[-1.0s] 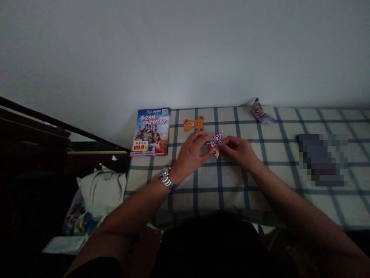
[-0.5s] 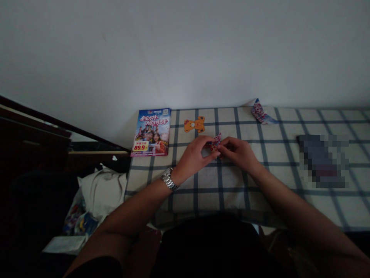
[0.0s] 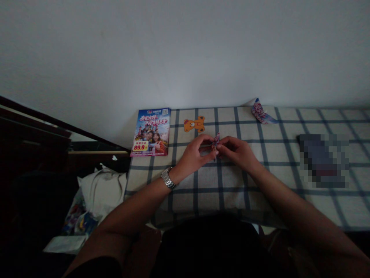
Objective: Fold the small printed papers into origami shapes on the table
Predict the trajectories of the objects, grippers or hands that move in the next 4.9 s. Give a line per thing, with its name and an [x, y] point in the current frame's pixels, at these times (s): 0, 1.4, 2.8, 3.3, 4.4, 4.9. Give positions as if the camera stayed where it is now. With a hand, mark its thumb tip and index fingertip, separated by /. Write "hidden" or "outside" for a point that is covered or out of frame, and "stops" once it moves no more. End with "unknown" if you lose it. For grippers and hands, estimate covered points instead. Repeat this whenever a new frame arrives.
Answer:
left hand: [219, 153]/[215, 143] [216, 149]/[214, 137] [211, 144]/[215, 140] [211, 148]/[217, 144] [213, 145]/[209, 140] [213, 143]/[211, 141]
right hand: [217, 147]/[218, 148] [217, 147]/[217, 143] [223, 141]/[217, 140] [220, 145]/[218, 141] [213, 155]/[215, 152] [214, 156]/[217, 154]

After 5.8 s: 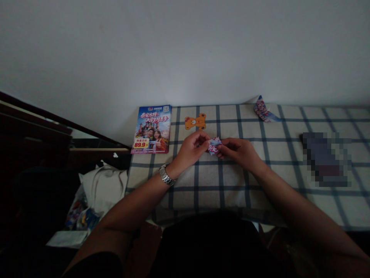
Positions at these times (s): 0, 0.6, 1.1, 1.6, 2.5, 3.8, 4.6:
small folded printed paper: [214, 146] [214, 150] [214, 153] [215, 154] [217, 150] stops
left hand: [213, 142]/[209, 142] [216, 143]/[213, 147] [216, 145]/[212, 149] [217, 145]/[212, 151] [218, 147]/[214, 146] stops

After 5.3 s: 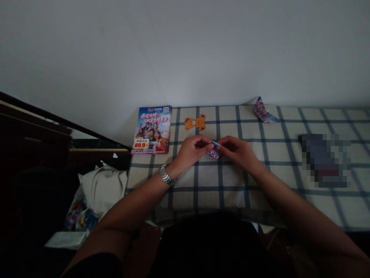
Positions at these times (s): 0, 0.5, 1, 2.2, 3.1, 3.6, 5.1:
right hand: [217, 148]/[217, 147] [216, 148]/[218, 150] [215, 151]/[217, 150] [215, 151]/[214, 151] [215, 155]/[215, 156] [214, 155]/[216, 158] [218, 147]/[220, 148]

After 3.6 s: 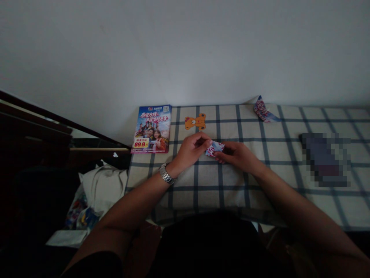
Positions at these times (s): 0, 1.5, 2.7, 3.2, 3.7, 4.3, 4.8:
left hand: [215, 142]/[210, 145] [217, 147]/[215, 143] [214, 144]/[212, 144] [207, 138]/[205, 137] [204, 139]/[204, 138] [208, 147]/[212, 144] [208, 147]/[208, 144]
right hand: [214, 155]/[216, 158] [219, 146]/[220, 148] [220, 144]/[219, 145] [225, 139]/[225, 137] [226, 142]/[220, 139] [222, 146]/[220, 143] [223, 145]/[223, 143]

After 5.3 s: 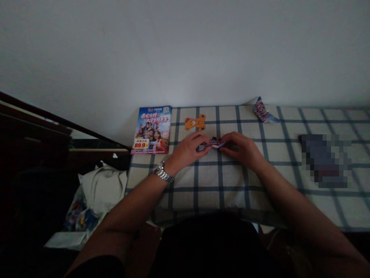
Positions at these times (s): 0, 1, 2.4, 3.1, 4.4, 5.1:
left hand: [209, 148]/[210, 145] [210, 150]/[210, 147] [209, 147]/[210, 143] [211, 145]/[211, 146] [210, 139]/[212, 146] [216, 149]/[215, 149]

